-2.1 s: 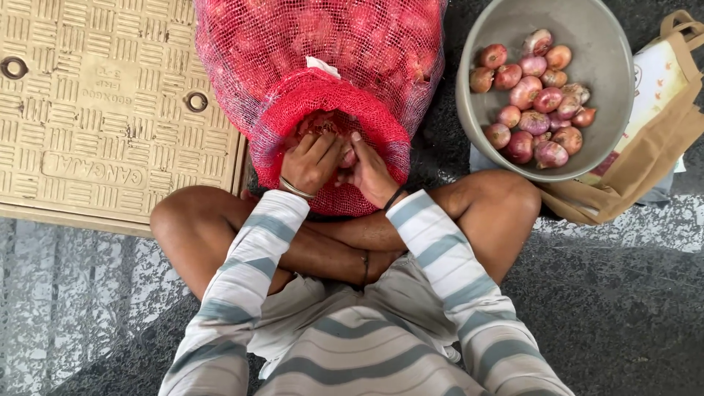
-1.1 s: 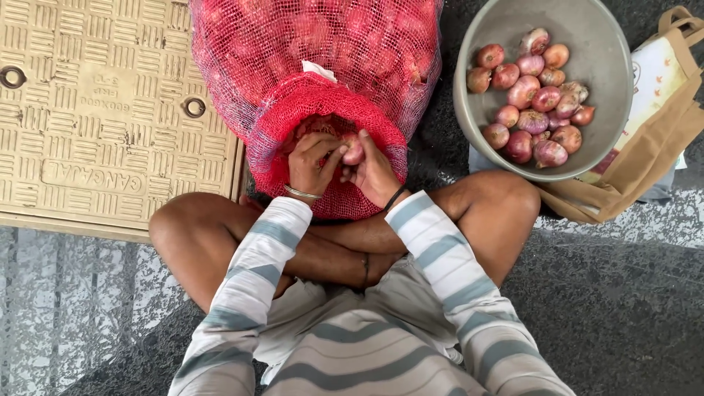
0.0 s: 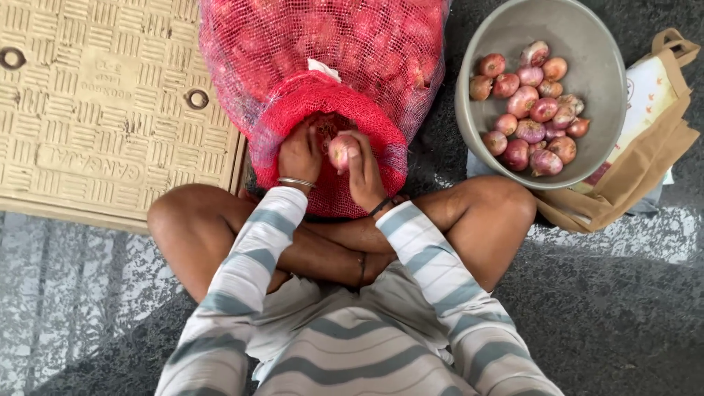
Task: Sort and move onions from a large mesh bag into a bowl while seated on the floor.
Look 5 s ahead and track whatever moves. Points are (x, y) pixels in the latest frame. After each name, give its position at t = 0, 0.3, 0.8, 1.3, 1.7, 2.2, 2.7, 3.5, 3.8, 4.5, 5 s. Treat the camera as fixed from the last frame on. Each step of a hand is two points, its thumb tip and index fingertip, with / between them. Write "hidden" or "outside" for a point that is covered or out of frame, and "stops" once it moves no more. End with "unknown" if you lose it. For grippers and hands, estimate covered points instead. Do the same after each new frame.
round pinkish-red onion: (343, 151) (353, 147) (354, 151) (349, 152) (349, 154) (415, 149) (536, 125) stops
oblong red onion: hidden hidden hidden hidden hidden hidden hidden hidden (347, 160) (344, 151) (335, 151)
left hand: (310, 132)/(310, 123) (336, 144)/(335, 139) (328, 141)/(320, 136) (321, 138)/(319, 141) (329, 147)/(327, 142) (333, 138)/(331, 137) (341, 104)/(342, 99) (359, 131)/(349, 109) (316, 151)/(332, 149) (326, 141)/(346, 136) (324, 135)/(327, 129)
right hand: (354, 148)/(345, 135) (364, 141)/(348, 138) (360, 148)/(356, 136) (356, 153)/(352, 136) (346, 157)/(352, 135) (404, 148)/(415, 138) (462, 152)/(468, 143) (388, 135)/(393, 123) (348, 173)/(347, 144) (342, 163)/(341, 126) (343, 161)/(345, 144)

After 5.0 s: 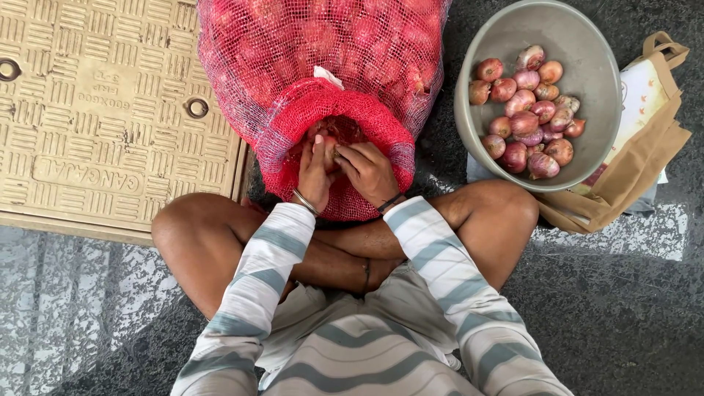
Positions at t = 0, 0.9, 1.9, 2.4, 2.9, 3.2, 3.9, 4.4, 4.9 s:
oblong red onion: (329, 153) (333, 158) (349, 168) (330, 149) (332, 153) (325, 148) (329, 151) (329, 145) (333, 153)
left hand: (317, 138)/(320, 131) (342, 150)/(335, 147) (359, 155)/(355, 151) (327, 130)/(333, 133) (319, 123)/(336, 139) (306, 119)/(329, 134) (307, 126)/(332, 141) (306, 127)/(325, 128) (310, 128)/(334, 130)
right hand: (338, 163)/(339, 146) (341, 179)/(344, 179) (362, 182)/(362, 191) (344, 171)/(356, 149) (347, 155)/(343, 161) (350, 162)/(352, 140) (356, 144)/(354, 139) (334, 164)/(339, 163) (335, 151)/(339, 145)

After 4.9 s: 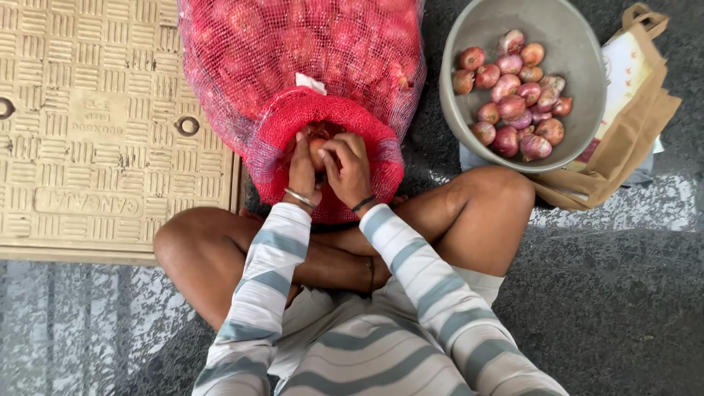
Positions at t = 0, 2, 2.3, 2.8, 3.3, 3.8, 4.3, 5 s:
red mesh onion sack: (305, 91) (317, 51) (302, 46) (293, 72) (315, 94) (309, 99) stops
oblong red onion: (319, 153) (537, 96) stops
left hand: (295, 131)/(319, 131) (342, 69)/(351, 45) (344, 122)/(351, 96) (318, 98)/(315, 78) (328, 105)/(324, 78) (294, 157)/(290, 151) (336, 186)/(337, 167) (334, 185)/(316, 152)
right hand: (321, 151)/(324, 145) (313, 71)/(327, 47) (309, 39)/(318, 16) (344, 105)/(346, 91) (346, 201)/(333, 197) (342, 165)/(337, 149) (361, 155)/(352, 144) (342, 177)/(339, 153)

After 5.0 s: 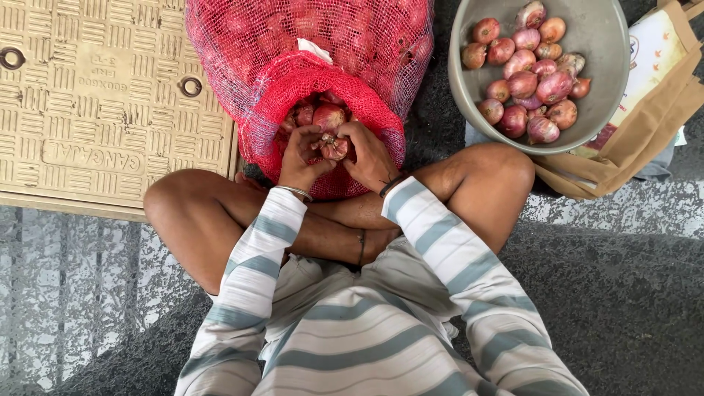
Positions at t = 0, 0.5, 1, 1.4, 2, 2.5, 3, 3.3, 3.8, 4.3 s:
small pink onion: hidden hidden hidden hidden hidden (319, 145) (323, 138) (327, 138) (342, 140) (339, 148)
left hand: (335, 165)/(318, 130) (335, 165)/(318, 123) (266, 121)/(283, 108) (263, 134)/(282, 114) (263, 125)/(272, 105) (326, 148)/(308, 126) (308, 134)/(304, 128) (306, 134)/(308, 132) (289, 139)/(281, 110) (334, 142)/(328, 135)
right hand: (343, 158)/(341, 132) (338, 168)/(331, 127) (338, 159)/(335, 120) (329, 171)/(313, 148) (291, 148)/(282, 134) (321, 159)/(318, 131) (320, 151)/(317, 124) (338, 140)/(324, 124) (333, 148)/(335, 123) (343, 134)/(330, 137)

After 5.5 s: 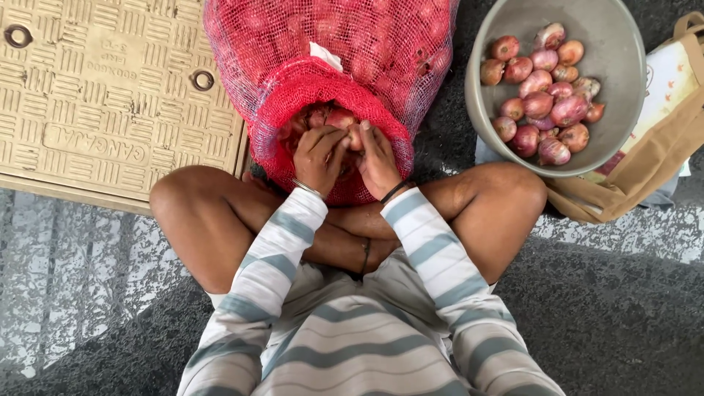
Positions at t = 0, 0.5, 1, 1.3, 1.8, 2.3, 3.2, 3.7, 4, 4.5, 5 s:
red mesh onion sack: (328, 77) (328, 77) (328, 77) (328, 77) (328, 77) (328, 77) (328, 77) (346, 108) (338, 105) (334, 115) (334, 115)
small pink onion: (355, 137) (350, 142) (350, 154) (351, 160) (351, 170) (353, 164) (416, 154) (491, 133) stops
large red and gold onion: (341, 121) (341, 121) (341, 121) (341, 121) (341, 121) (341, 121) (341, 121) (341, 121) (347, 134) (357, 158) (334, 157)
left hand: (350, 142)/(342, 128) (332, 136)/(332, 144) (365, 81)/(367, 75) (395, 79)/(396, 81) (342, 156)/(337, 160) (333, 150)/(330, 145) (319, 154)/(313, 159) (318, 119)/(314, 117) (321, 129)/(313, 116) (333, 160)/(331, 158) (313, 147)/(321, 146)
right hand: (367, 124)/(354, 132) (343, 139)/(355, 136) (414, 98)/(414, 92) (455, 90)/(444, 83) (353, 156)/(343, 153) (346, 174)/(342, 149) (407, 160)/(408, 145) (377, 192)/(365, 182) (352, 149)/(343, 133) (355, 177)/(361, 135) (342, 164)/(337, 134)

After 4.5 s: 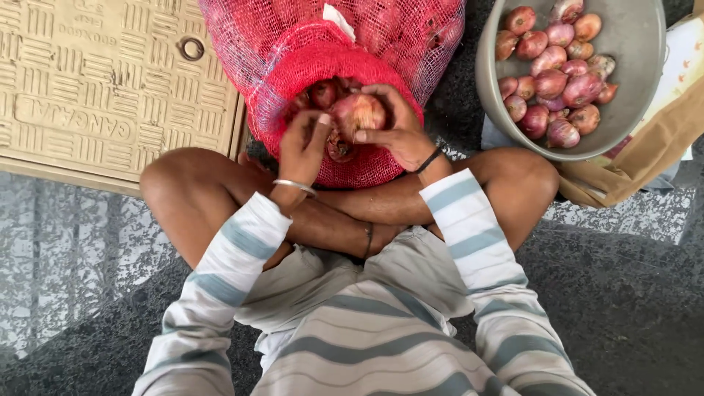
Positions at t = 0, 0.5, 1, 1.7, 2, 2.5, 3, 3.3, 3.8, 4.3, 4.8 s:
large red and gold onion: (359, 116) (331, 115) (334, 125) (324, 124) (322, 125) (297, 112) (327, 133) (330, 139) (327, 132) (341, 122) (342, 116)
left hand: (331, 118)/(328, 116) (309, 103)/(316, 103) (310, 109)/(323, 103) (306, 108)/(309, 103) (315, 113)/(305, 104) (299, 102)/(286, 93) (291, 95)/(327, 108) (300, 95)/(328, 105) (298, 101)/(305, 95) (323, 121)/(324, 97) (338, 116)/(328, 87)
right hand: (356, 137)/(363, 90) (342, 122)/(336, 89) (340, 123)/(337, 110) (334, 130)/(338, 117) (336, 131)/(339, 123) (338, 146)/(335, 151) (326, 154)/(318, 122) (325, 137)/(326, 127) (362, 102)/(362, 101) (326, 155)/(343, 90) (357, 118)/(357, 93)

